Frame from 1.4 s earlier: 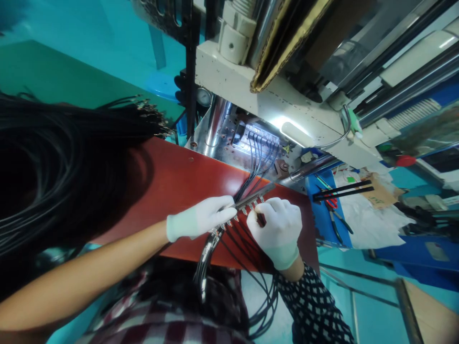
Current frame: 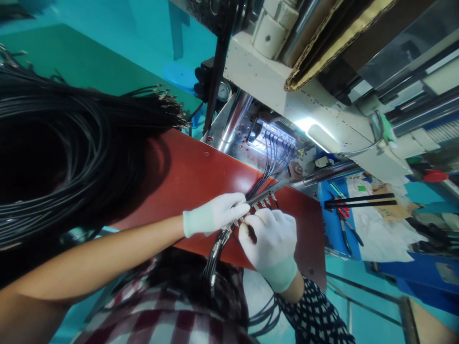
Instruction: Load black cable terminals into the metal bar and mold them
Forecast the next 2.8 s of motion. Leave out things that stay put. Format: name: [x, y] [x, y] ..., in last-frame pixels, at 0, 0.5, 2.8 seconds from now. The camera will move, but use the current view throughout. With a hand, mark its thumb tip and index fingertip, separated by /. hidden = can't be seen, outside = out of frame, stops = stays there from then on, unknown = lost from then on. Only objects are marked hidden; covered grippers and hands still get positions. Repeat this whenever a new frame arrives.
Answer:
slotted metal bar: [260, 197] [257, 196] [282, 212]
bunch of black cables with terminals: [255, 258] [253, 259] [296, 243]
bunch of black cables with terminals: [255, 188] [255, 188] [256, 203]
left hand: [251, 206]/[238, 215] [250, 204]/[239, 213] [294, 187]/[285, 195]

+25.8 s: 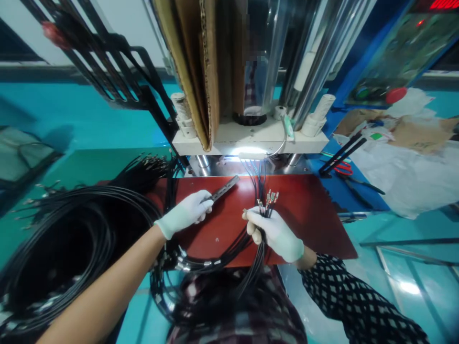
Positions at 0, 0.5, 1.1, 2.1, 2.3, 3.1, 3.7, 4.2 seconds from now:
slotted metal bar: [220, 192] [220, 208] [232, 213] [226, 212] [225, 210] stops
bunch of black cables with terminals: [260, 250] [254, 251] [250, 256] [247, 256] [247, 260] [243, 259] [239, 258] [244, 254]
left hand: [213, 201]/[210, 206] [219, 210]/[221, 218] [224, 224]/[229, 226] [226, 205]/[235, 217] [223, 205]/[231, 217] [222, 207]/[233, 212] [221, 207]/[228, 211] [225, 210]/[227, 212]
right hand: [247, 210]/[244, 219] [241, 212]/[240, 220] [239, 214]/[237, 223] [233, 222]/[229, 210] [236, 231]/[226, 212] [236, 215]/[231, 211] [226, 224]/[223, 232] [233, 218]/[229, 221]

